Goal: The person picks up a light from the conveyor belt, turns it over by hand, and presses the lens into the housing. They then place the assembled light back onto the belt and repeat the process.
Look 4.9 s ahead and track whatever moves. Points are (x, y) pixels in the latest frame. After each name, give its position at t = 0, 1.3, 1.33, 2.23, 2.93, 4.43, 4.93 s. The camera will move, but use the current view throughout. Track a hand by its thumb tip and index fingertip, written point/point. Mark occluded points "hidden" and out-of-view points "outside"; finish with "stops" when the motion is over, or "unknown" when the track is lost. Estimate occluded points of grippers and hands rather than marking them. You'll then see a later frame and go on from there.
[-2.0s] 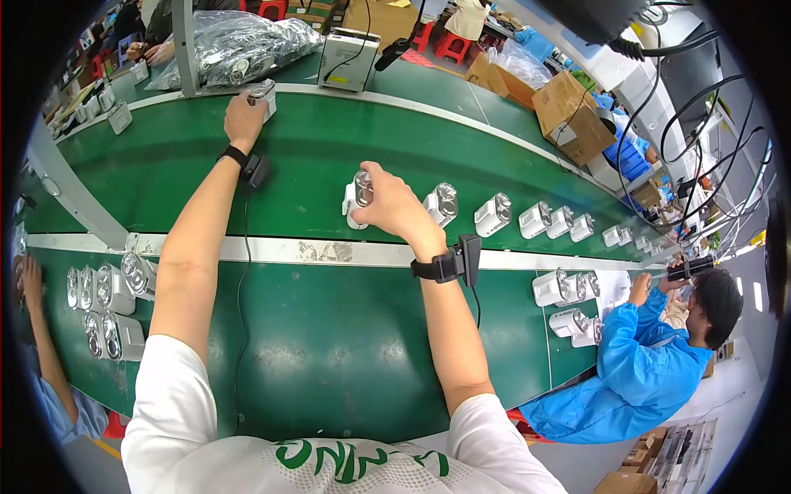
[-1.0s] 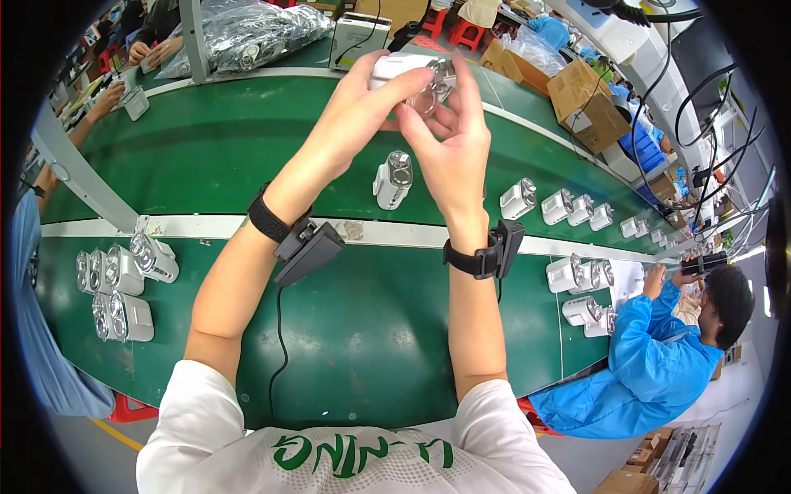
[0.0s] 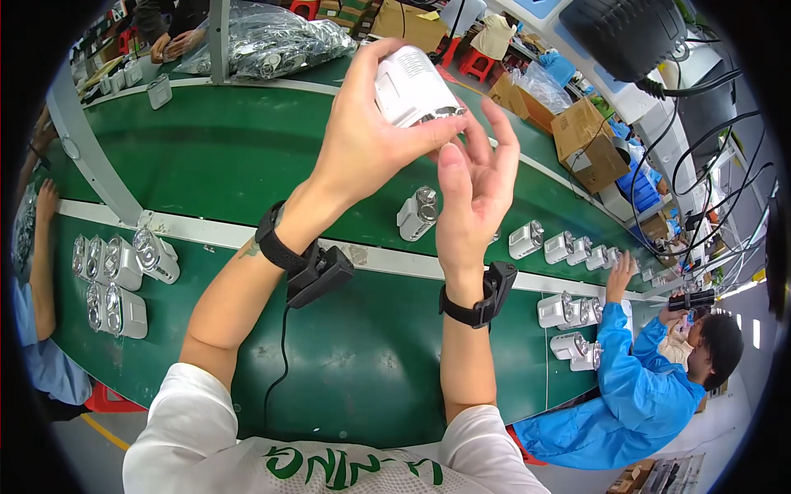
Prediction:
white light with chrome lens: (415, 90) (414, 114) (420, 115) (416, 105) (413, 104) (435, 151) (430, 143)
left hand: (465, 119)/(406, 46) (433, 150)/(424, 45) (436, 150)/(430, 48) (427, 142)/(429, 35) (439, 137)/(431, 43) (397, 90)/(477, 103) (432, 141)/(464, 89)
right hand: (444, 151)/(469, 111) (431, 166)/(453, 109) (434, 167)/(456, 109) (421, 174)/(458, 103) (421, 166)/(452, 103) (405, 196)/(472, 99) (399, 212)/(478, 92)

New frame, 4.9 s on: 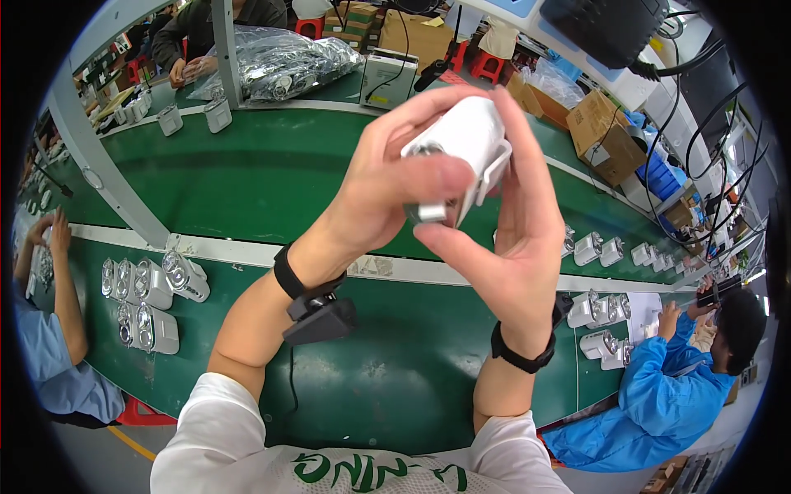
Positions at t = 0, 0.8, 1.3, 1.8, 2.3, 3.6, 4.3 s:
white light with chrome lens: (455, 158) (407, 138) (404, 135) (417, 127) (418, 162) (480, 226) (526, 234)
white light with chrome lens: (218, 115) (218, 115) (218, 115) (218, 115) (218, 115) hidden (262, 115)
left hand: (458, 159)/(481, 99) (435, 183)/(443, 60) (429, 172)/(448, 59) (439, 162)/(445, 70) (463, 132)/(442, 117) (399, 77)/(389, 51) (292, 118)/(273, 96)
right hand: (430, 227)/(496, 103) (434, 209)/(471, 113) (433, 214)/(476, 121) (435, 198)/(471, 120) (399, 192)/(486, 92) (461, 231)/(503, 193) (369, 194)/(374, 199)

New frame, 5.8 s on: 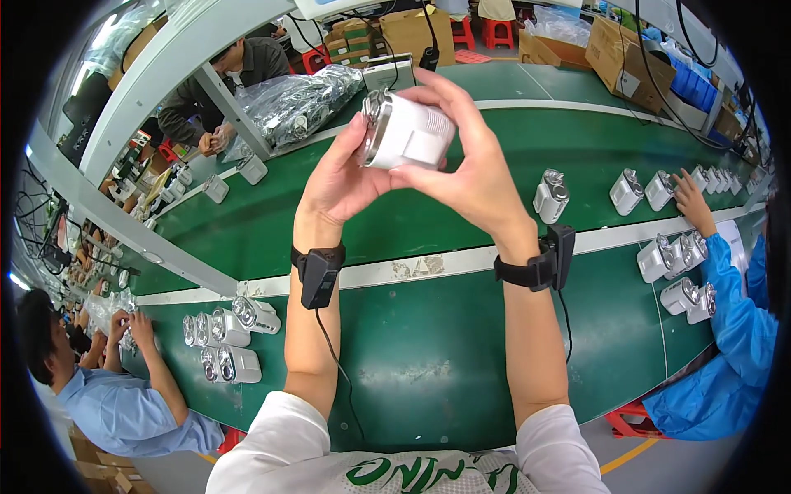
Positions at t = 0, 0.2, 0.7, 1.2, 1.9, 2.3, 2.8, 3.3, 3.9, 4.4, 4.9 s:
white light with chrome lens: (405, 132) (396, 127) (376, 133) (367, 140) (292, 149) (239, 179) (178, 220) (130, 260) (112, 275) stops
left hand: (358, 110)/(408, 109) (398, 131)/(394, 99) (395, 137)/(390, 107) (387, 112)/(394, 100) (408, 142)/(324, 75) (393, 151)/(291, 94) (364, 160)/(269, 103) (357, 168)/(259, 107) (355, 168)/(259, 114) (358, 163)/(273, 94) (352, 169)/(267, 97)
right hand: (403, 170)/(421, 77) (406, 173)/(414, 78) (405, 152)/(394, 111) (398, 164)/(383, 153) (392, 172)/(381, 102) (363, 200)/(355, 106) (354, 213)/(349, 115) (356, 209)/(345, 120) (361, 204)/(349, 122) (351, 197)/(352, 112) (347, 203)/(349, 119)

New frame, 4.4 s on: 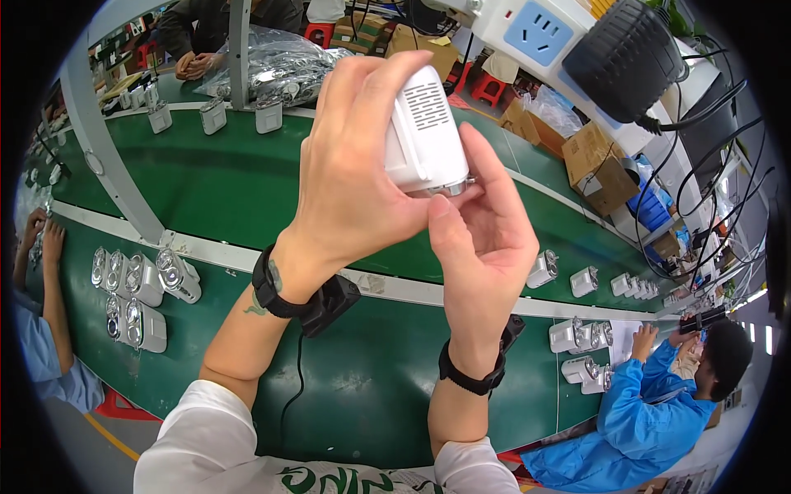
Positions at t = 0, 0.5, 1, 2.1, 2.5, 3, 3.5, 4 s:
white light with chrome lens: (426, 133) (406, 134) (400, 145) (411, 154) (374, 140) (485, 226) (510, 256) (510, 256)
white light with chrome lens: (268, 116) (268, 116) (268, 116) (268, 116) (268, 116) (268, 116) (268, 116) (339, 126)
left hand: (436, 174)/(430, 61) (434, 177)/(429, 60) (428, 179)/(432, 71) (416, 169)/(422, 74) (438, 151)/(413, 80) (428, 165)/(391, 133) (316, 129)/(285, 110) (330, 125)/(317, 107)
right hand: (429, 205)/(471, 129) (427, 210)/(465, 133) (438, 208)/(471, 137) (436, 188)/(461, 134) (419, 188)/(470, 125) (446, 221)/(469, 192) (476, 255)/(499, 224) (444, 204)/(456, 185)

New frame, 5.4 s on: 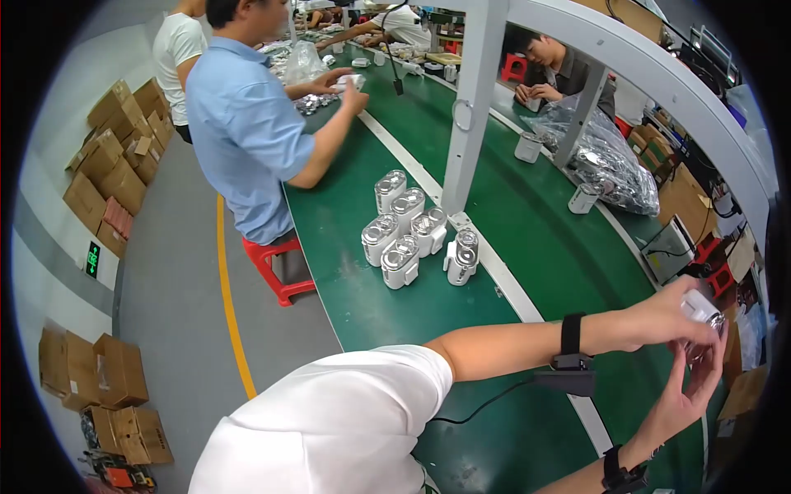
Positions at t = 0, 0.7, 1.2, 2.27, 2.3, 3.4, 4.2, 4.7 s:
white light with chrome lens: (701, 311) (701, 319) (706, 323) (706, 333) (706, 333) (707, 337) (701, 316) (701, 348)
left hand: (709, 337)/(702, 291) (715, 342)/(706, 297) (718, 343)/(712, 294) (675, 346)/(728, 282) (675, 347)/(728, 283) (679, 351)/(735, 294) (693, 338)/(715, 276) (706, 339)/(718, 322)
right hand: (687, 350)/(719, 327) (696, 363)/(709, 344) (699, 370)/(707, 348) (671, 369)/(713, 332) (671, 370)/(714, 332) (670, 376)/(713, 340) (674, 363)/(723, 339) (656, 359)/(720, 335)

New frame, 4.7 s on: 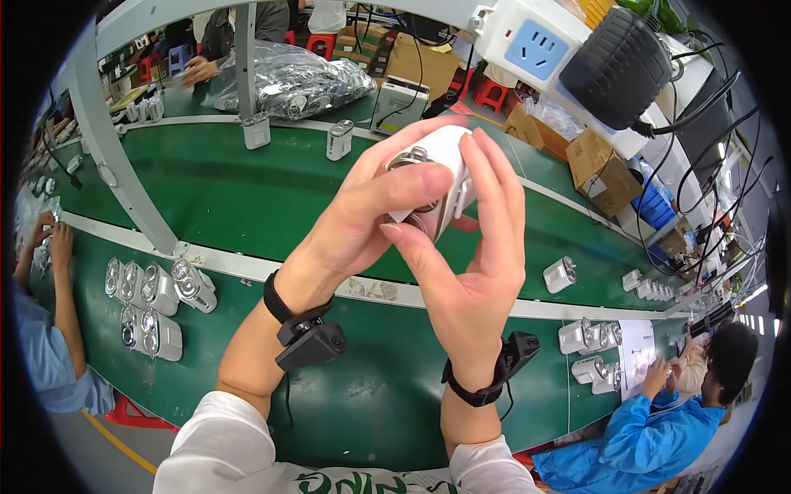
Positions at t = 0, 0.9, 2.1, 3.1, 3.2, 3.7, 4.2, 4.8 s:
white light with chrome lens: (429, 183) (448, 175) (464, 189) (438, 155) (439, 157) (442, 163) (456, 192) (490, 248)
white light with chrome lens: (339, 140) (339, 140) (339, 140) (339, 140) (339, 140) (339, 140) (339, 140) (399, 148)
left hand: (430, 168)/(466, 129) (449, 213)/(449, 108) (439, 211)/(457, 111) (450, 196)/(436, 97) (452, 200)/(437, 100) (474, 214)/(445, 116) (464, 189)/(436, 166) (408, 156)/(390, 134)
right hand: (403, 227)/(466, 142) (436, 241)/(474, 156) (445, 251)/(482, 167) (435, 242)/(472, 146) (429, 243)/(466, 148) (424, 253)/(470, 147) (439, 219)/(470, 175) (489, 242)/(514, 224)

